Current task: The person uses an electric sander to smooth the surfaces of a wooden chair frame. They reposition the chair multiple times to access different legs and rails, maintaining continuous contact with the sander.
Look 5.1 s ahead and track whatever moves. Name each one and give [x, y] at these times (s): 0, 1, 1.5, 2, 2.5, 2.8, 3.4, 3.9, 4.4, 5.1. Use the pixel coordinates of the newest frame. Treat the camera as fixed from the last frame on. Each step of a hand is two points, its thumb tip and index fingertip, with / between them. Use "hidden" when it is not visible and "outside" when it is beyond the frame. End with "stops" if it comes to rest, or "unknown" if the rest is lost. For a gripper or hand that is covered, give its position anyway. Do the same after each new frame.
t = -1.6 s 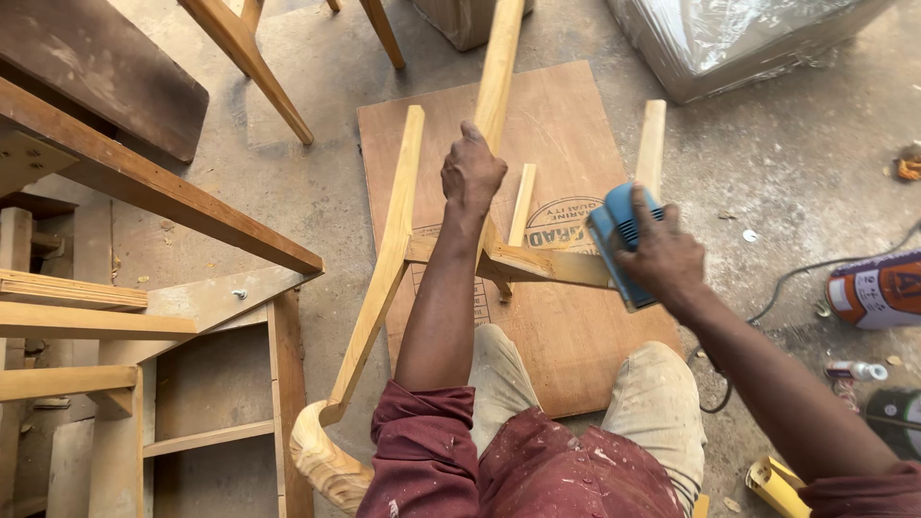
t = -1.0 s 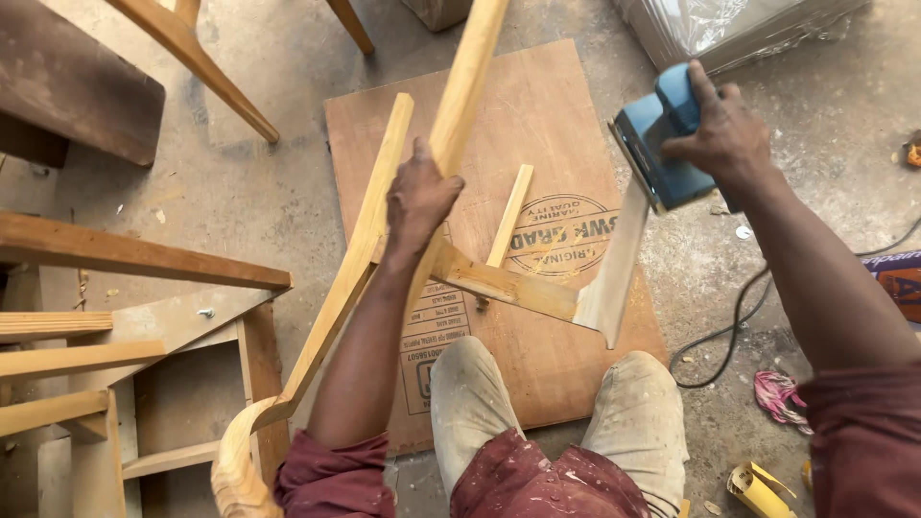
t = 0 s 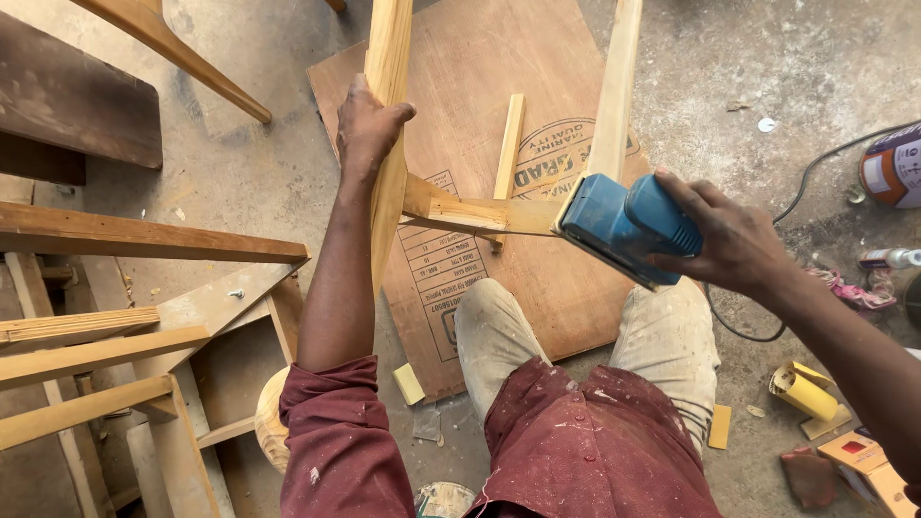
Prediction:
blue electric sander: [626, 227] outside [636, 156] [628, 165] [644, 34] [636, 90] [692, 99] [653, 178] [744, 127] [667, 202]
light wooden chair frame: [449, 211] [450, 222] [455, 230] [460, 229] [452, 220] [454, 225] [479, 212] [482, 215] [457, 213] [475, 209]
left hand: [411, 113]/[378, 95] [404, 132]/[367, 115] [413, 128]/[380, 110] [432, 125]/[401, 99] [441, 126]/[419, 120] [448, 135]/[432, 126] [493, 142]/[484, 131] [499, 150]/[484, 137] [485, 137]/[476, 144] [588, 216]/[553, 196]
right hand: [652, 267]/[661, 173] [665, 10]/outside [661, 189]/[646, 95] [641, 195]/[633, 106] [641, 47]/outside [633, 112]/[643, 10] [692, 120]/[725, 22] [653, 206]/[691, 130] [735, 143]/[840, 76] [663, 209]/[726, 197]

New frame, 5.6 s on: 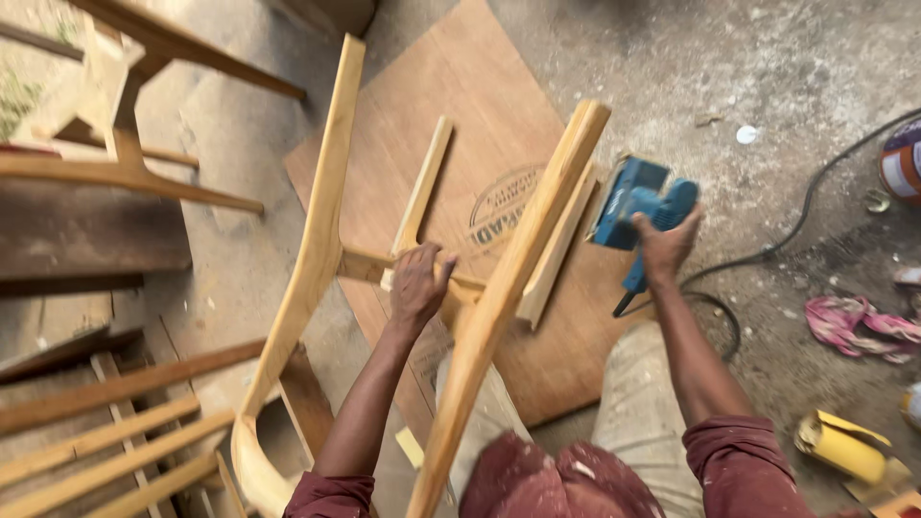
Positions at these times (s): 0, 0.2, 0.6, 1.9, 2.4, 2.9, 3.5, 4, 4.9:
blue electric sander: [639, 209] [599, 216] [603, 200] [565, 213] [550, 193] [548, 248] [606, 150] [601, 170] [590, 233]
light wooden chair frame: [439, 285] [429, 292] [421, 293] [418, 300] [416, 299] [421, 293] [412, 292] [416, 299] [425, 297]
left hand: [463, 261]/[449, 254] [447, 276]/[443, 275] [440, 289]/[435, 295] [433, 287]/[430, 293] [434, 285]/[426, 302] [432, 282]/[432, 286] [430, 282]/[429, 288] [433, 287]/[429, 293] [441, 283]/[440, 289]
right hand: [632, 218]/[696, 200] [591, 224]/[649, 205] [584, 205]/[636, 184] [543, 230]/[595, 196] [549, 212]/[562, 181] [543, 263]/[555, 224] [592, 155]/[646, 135] [575, 167]/[639, 147] [571, 240]/[626, 217]

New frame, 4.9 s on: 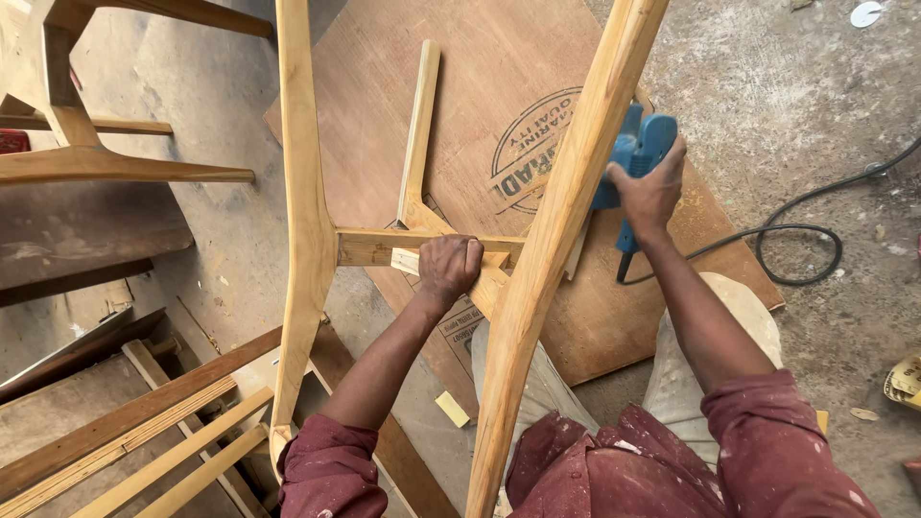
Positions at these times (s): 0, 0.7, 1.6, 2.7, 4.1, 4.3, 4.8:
blue electric sander: [636, 158] [610, 202] [812, 205] [478, 329] [407, 405] [395, 376] [427, 44]
light wooden chair frame: [453, 259] [430, 280] [379, 246] [378, 266] [380, 254] [372, 252] [379, 244]
left hand: [470, 241]/[469, 249] [532, 280]/[494, 239] [323, 196]/[260, 190] [307, 295]/[270, 287] [308, 280]/[273, 273] [305, 281]/[266, 274] [305, 284]/[275, 283]
right hand: [613, 169]/[682, 135] [605, 215]/[665, 181] [860, 260]/[867, 244] [518, 356]/[473, 280] [413, 413]/[339, 346] [416, 396]/[343, 320] [446, 71]/outside

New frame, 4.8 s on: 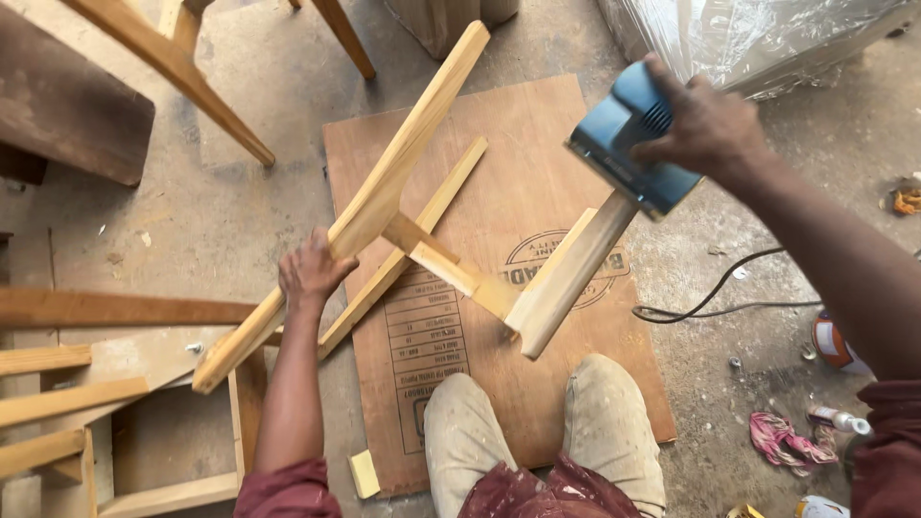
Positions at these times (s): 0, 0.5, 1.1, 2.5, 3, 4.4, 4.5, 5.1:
blue electric sander: [636, 141] [626, 176] [582, 337] [640, 319] [701, 294] [749, 242] [764, 226] [681, 293]
left hand: [352, 260]/[322, 244] [346, 258]/[315, 239] [339, 257]/[305, 238] [503, 298]/[510, 298] [510, 295]/[509, 294] [496, 294]/[494, 297] stops
right hand: [637, 160]/[654, 56] [637, 201]/[647, 99] [587, 377]/[623, 319] [639, 352]/[697, 306] [690, 319]/[782, 270] [739, 265]/[817, 243] [759, 243]/[818, 224] [672, 319]/[743, 288]

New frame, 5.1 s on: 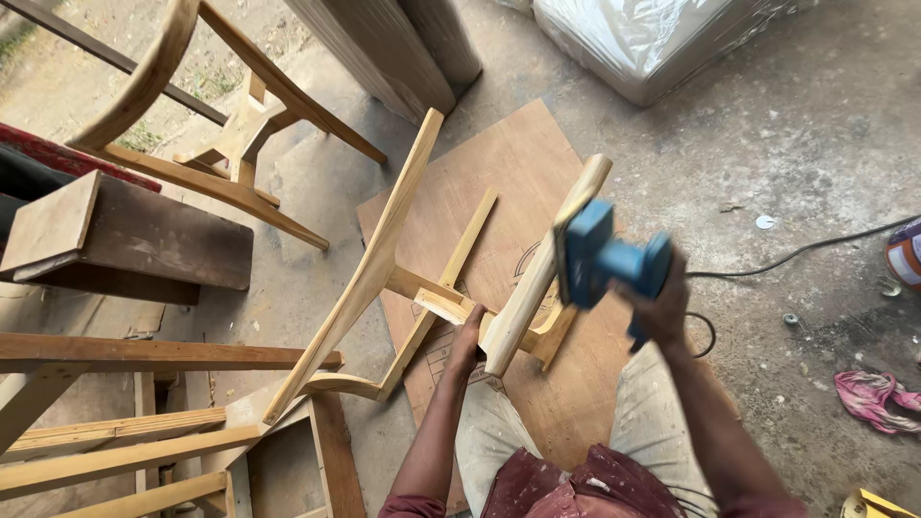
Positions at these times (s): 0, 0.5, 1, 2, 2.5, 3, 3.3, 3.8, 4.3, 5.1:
blue electric sander: [610, 259] [638, 164] [638, 143] [536, 361] [508, 356] [481, 334] [486, 320] [511, 333] [525, 334] [544, 313]
left hand: [481, 306]/[489, 315] [489, 305]/[496, 317] [499, 305]/[507, 321] [497, 302]/[495, 327] [494, 302]/[499, 322] [490, 304]/[512, 318] [488, 306]/[509, 318] [492, 308]/[502, 328] [507, 292]/[514, 303] [512, 292]/[513, 298]
right hand: [610, 284]/[664, 239] [629, 173]/[677, 109] [632, 146]/[675, 82] [548, 395]/[569, 337] [522, 382]/[524, 308] [489, 356]/[476, 277] [495, 334]/[491, 264] [522, 357]/[530, 288] [533, 365]/[558, 301] [547, 338]/[589, 282]

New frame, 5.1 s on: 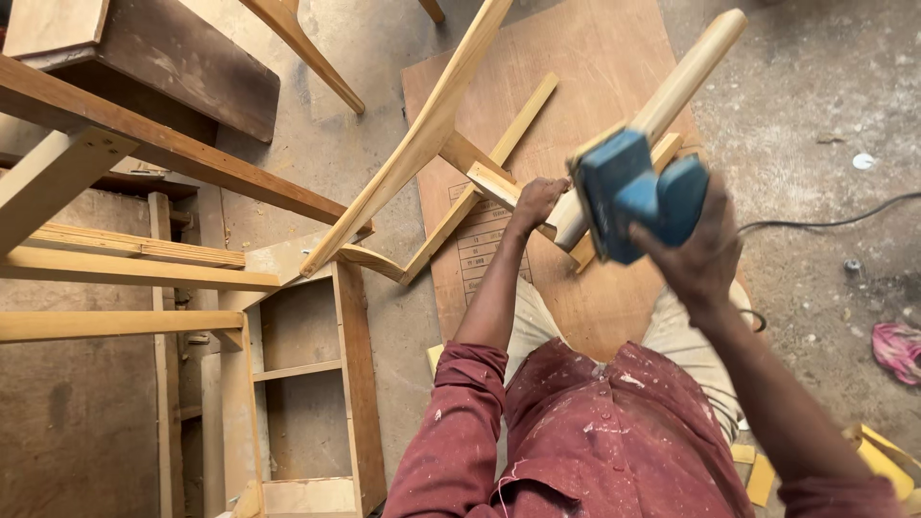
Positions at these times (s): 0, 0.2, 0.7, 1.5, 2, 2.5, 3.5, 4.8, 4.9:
blue electric sander: [636, 197] [612, 248] [628, 242] [791, 66] [730, 138] [629, 242] [617, 219] [616, 194] [600, 213]
light wooden chair frame: [489, 181] [494, 180] [492, 178] [496, 170] [498, 182] [497, 186] [500, 190] stops
left hand: [567, 187]/[565, 195] [568, 184]/[564, 201] [570, 191]/[570, 186] [565, 201]/[566, 199] [572, 206]/[573, 200] [573, 201]/[576, 195] [576, 202]/[577, 192] [575, 199]/[581, 197] [579, 194]/[580, 199]
right hand: [629, 227]/[705, 169] [610, 284]/[677, 234] [621, 280]/[694, 237] [772, 102]/[863, 55] [722, 177]/[799, 125] [625, 281]/[690, 227] [620, 250]/[673, 180] [628, 218]/[632, 115] [614, 241]/[610, 141]

